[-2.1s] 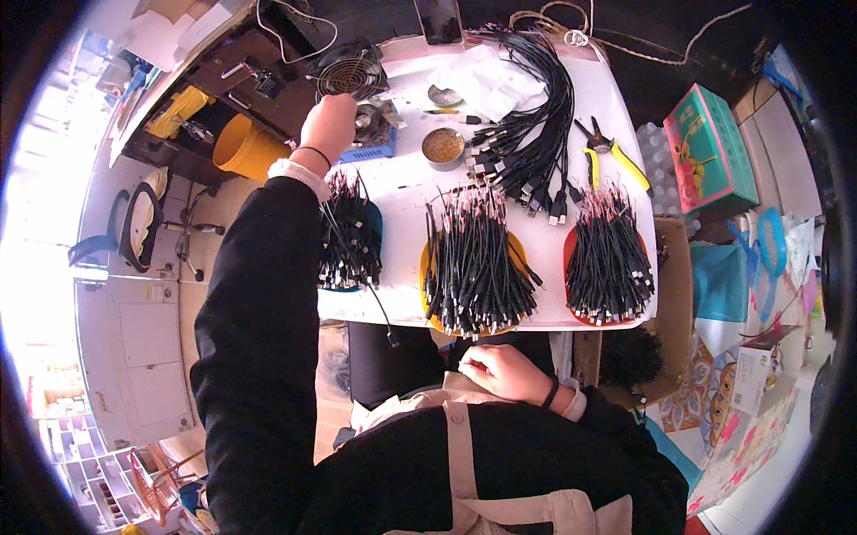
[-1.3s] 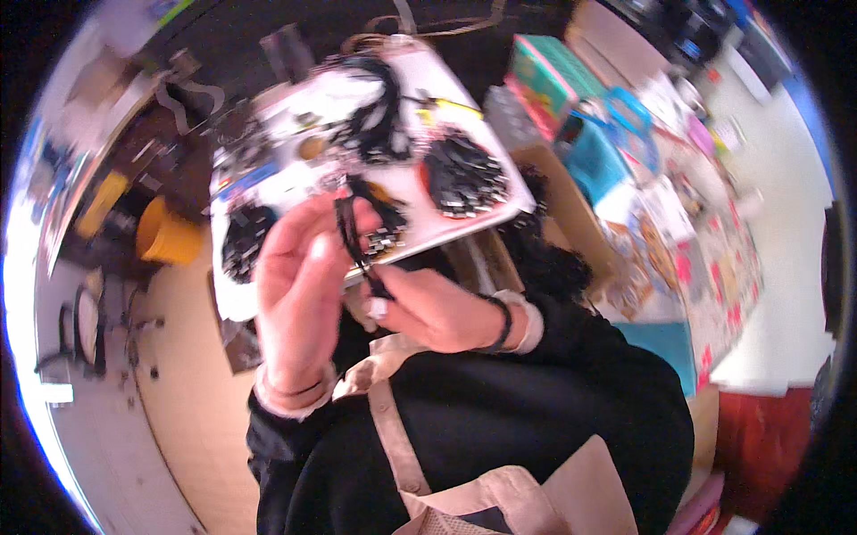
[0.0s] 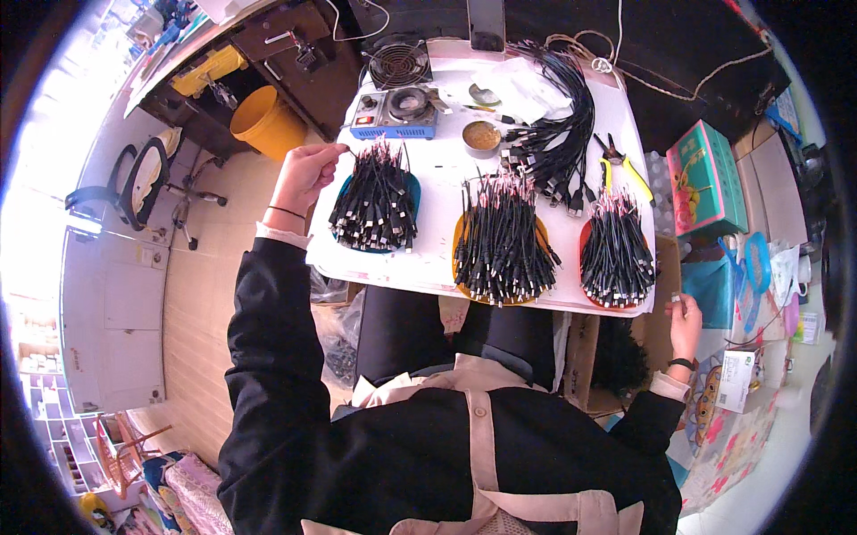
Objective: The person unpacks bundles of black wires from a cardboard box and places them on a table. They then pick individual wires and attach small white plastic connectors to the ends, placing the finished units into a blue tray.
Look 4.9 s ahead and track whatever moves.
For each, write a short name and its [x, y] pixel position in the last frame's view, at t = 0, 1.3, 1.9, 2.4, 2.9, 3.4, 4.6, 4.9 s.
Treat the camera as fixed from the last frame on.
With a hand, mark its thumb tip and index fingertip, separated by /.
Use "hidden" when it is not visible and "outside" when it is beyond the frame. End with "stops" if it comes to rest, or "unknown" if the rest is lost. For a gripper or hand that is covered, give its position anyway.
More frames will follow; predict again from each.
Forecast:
short black cable: [352, 155] [349, 270] [423, 313] [426, 333] [459, 335] [483, 332] [477, 363] [466, 388]
short black cable: hidden hidden hidden [533, 224] [466, 331] hidden hidden hidden
left hand: [341, 145]/[347, 151] [326, 190]/[342, 192] [431, 277]/[440, 284] [433, 277]/[442, 285] [464, 298]/[475, 305] [485, 317]/[491, 321] [480, 335]/[488, 344] [476, 338]/[484, 345]
right hand: [677, 300]/[676, 296] [599, 256]/[597, 248] [536, 207]/[545, 218] [533, 182]/[537, 183] [487, 308]/[490, 291] [509, 314]/[510, 304] [502, 338]/[498, 327] [497, 341]/[501, 335]

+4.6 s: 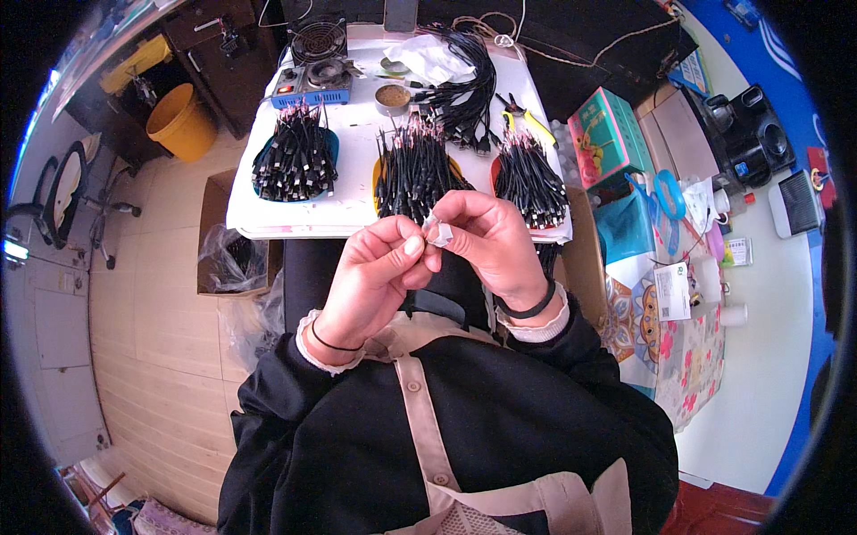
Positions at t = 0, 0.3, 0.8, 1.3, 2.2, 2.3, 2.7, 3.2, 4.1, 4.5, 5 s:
short black cable: [416, 267] [411, 296] [411, 300] [429, 253] [419, 246] [418, 246] [414, 268] [428, 261] [423, 258] [414, 284] [409, 286]
short black cable: hidden hidden hidden hidden hidden hidden [548, 177] [439, 252] hidden hidden hidden
left hand: [415, 238]/[424, 245] [411, 239]/[420, 245] [416, 242]/[426, 248] [425, 260]/[440, 247] [420, 239]/[434, 243] [419, 238]/[433, 241] [421, 237]/[436, 235] [432, 211]/[450, 196] [434, 233]/[446, 223] [423, 233]/[442, 228] [420, 233]/[436, 230]
right hand: [438, 233]/[431, 227] [433, 238]/[435, 236] [438, 245]/[441, 235] [448, 232]/[437, 227] [529, 161]/[537, 163] [533, 158]/[538, 159] [550, 144]/[548, 152] [451, 222]/[448, 217] [448, 218]/[448, 213] [452, 217]/[443, 217] [448, 216]/[432, 215]

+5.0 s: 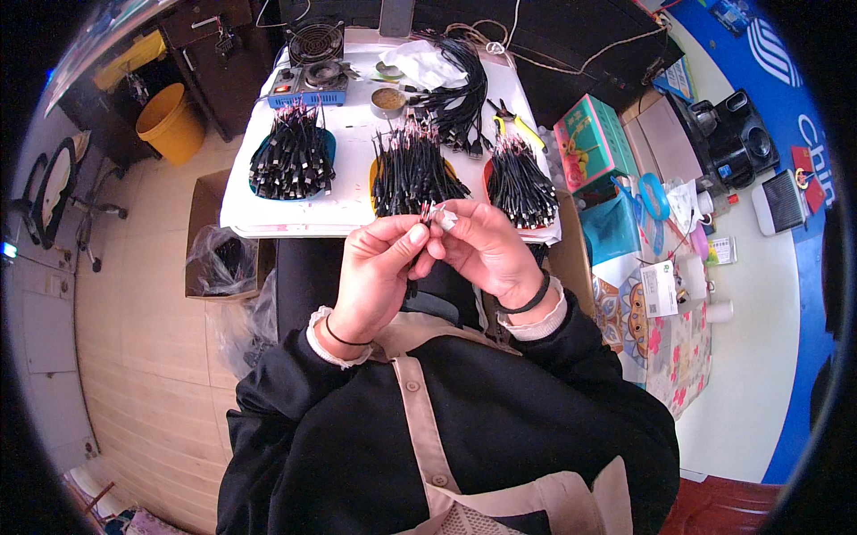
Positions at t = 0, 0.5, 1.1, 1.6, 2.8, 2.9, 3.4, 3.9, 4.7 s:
short black cable: [411, 281] [422, 259] [405, 220] [384, 215] [322, 272] [344, 278] [340, 219] [379, 276] [393, 248]
long black USB cable: hidden hidden hidden hidden [348, 189] [371, 210] [377, 255] [384, 276] hidden
left hand: [422, 229]/[438, 226] [421, 235]/[439, 241] [402, 224]/[417, 231] [382, 219]/[399, 224] [315, 278]/[338, 273] [340, 290]/[360, 287] [350, 210]/[358, 195] [387, 226]/[403, 224] [388, 235]/[406, 241]
right hand: [449, 213]/[433, 212] [450, 217]/[434, 224] [485, 90]/[488, 98] [481, 79]/[489, 83] [394, 195]/[377, 189] [407, 164]/[388, 157] [409, 212]/[407, 204] [406, 230]/[407, 218] [414, 228]/[409, 215]

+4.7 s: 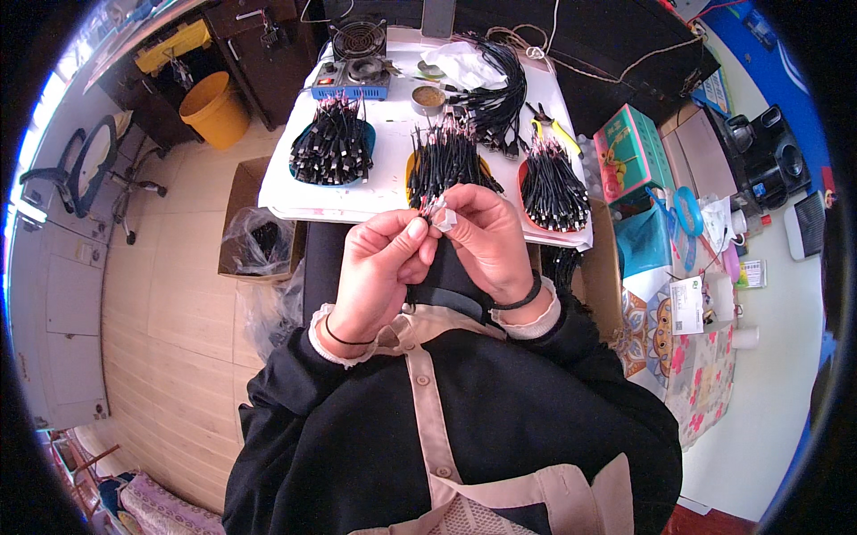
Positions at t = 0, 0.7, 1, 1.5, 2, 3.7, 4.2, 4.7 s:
short black cable: [420, 234] [425, 248] [432, 252] [433, 253] [426, 251] [432, 267] stops
left hand: [417, 221]/[434, 228] [424, 240]/[440, 245] [428, 249]/[444, 252] [432, 249]/[449, 248] [425, 252]/[439, 256] [428, 276]/[430, 266] stops
right hand: [443, 216]/[438, 203] [454, 221]/[436, 219] [454, 226]/[434, 217] [451, 230]/[436, 216] [440, 227]/[431, 208] [460, 261]/[464, 248] [454, 255]/[450, 252] [445, 265]/[451, 254]

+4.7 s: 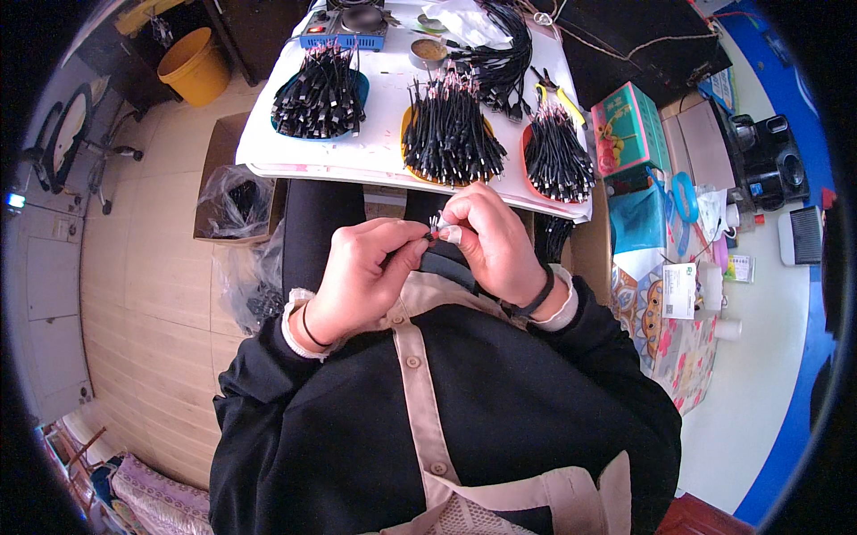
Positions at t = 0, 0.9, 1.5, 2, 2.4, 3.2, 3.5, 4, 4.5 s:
short black cable: [427, 238] [419, 256] [420, 257] [428, 254] [400, 295] [429, 230] [432, 155] [345, 130] [336, 143]
left hand: [422, 244]/[426, 235] [416, 261]/[424, 257] [410, 261]/[422, 253] [417, 254]/[425, 248] [413, 254]/[426, 251] [426, 240]/[436, 232] [429, 155]/[438, 153] [426, 50]/[424, 48] [418, 62]/[416, 62]
right hand: [445, 232]/[453, 220] [464, 244]/[460, 212] [451, 243]/[437, 235] [447, 244]/[440, 251] [449, 254]/[447, 237] [447, 237]/[449, 222] [481, 183]/[468, 167] [457, 224]/[446, 215] [460, 224]/[452, 215]

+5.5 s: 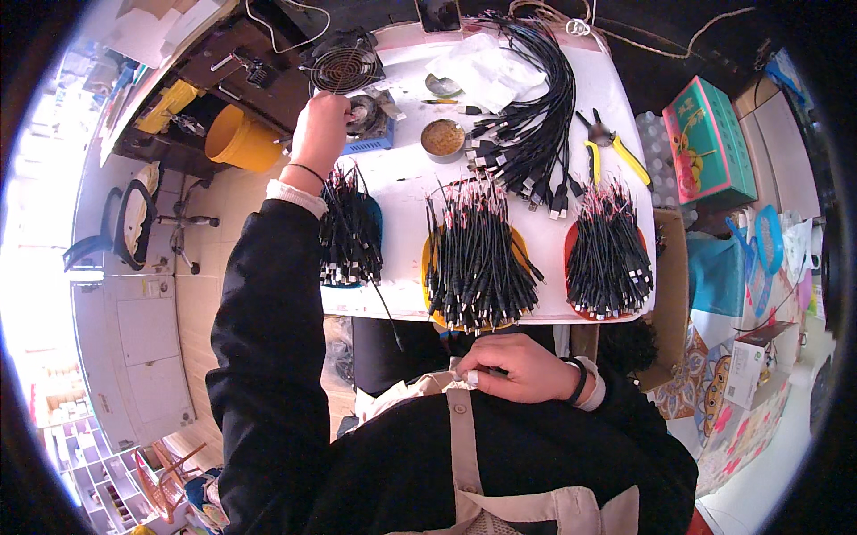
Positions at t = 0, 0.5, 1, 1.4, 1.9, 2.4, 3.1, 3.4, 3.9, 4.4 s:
short black cable: [351, 241] [354, 246] [397, 339] [773, 437] hidden hidden hidden hidden hidden hidden
short black cable: hidden hidden hidden hidden hidden hidden [303, 345] [380, 336] [397, 354] [437, 370]
short black cable: hidden hidden hidden hidden hidden hidden hidden hidden [522, 276] [451, 357]
left hand: [344, 114]/[345, 114] [351, 110]/[346, 107] [376, 330]/[391, 323] [412, 376]/[425, 341] [341, 296]/[348, 288] [323, 190]/[312, 190] [274, 287]/[288, 284] [374, 303]/[387, 309] [395, 310]/[408, 317] [431, 356]/[446, 344]
right hand: [472, 381]/[465, 372] [470, 382]/[463, 373] [428, 399]/[413, 355] [755, 450]/[731, 449] [627, 259]/[628, 261] [655, 293]/[653, 292] [563, 275]/[564, 262] [508, 226]/[524, 225] [519, 254]/[535, 253] [449, 368]/[460, 362]

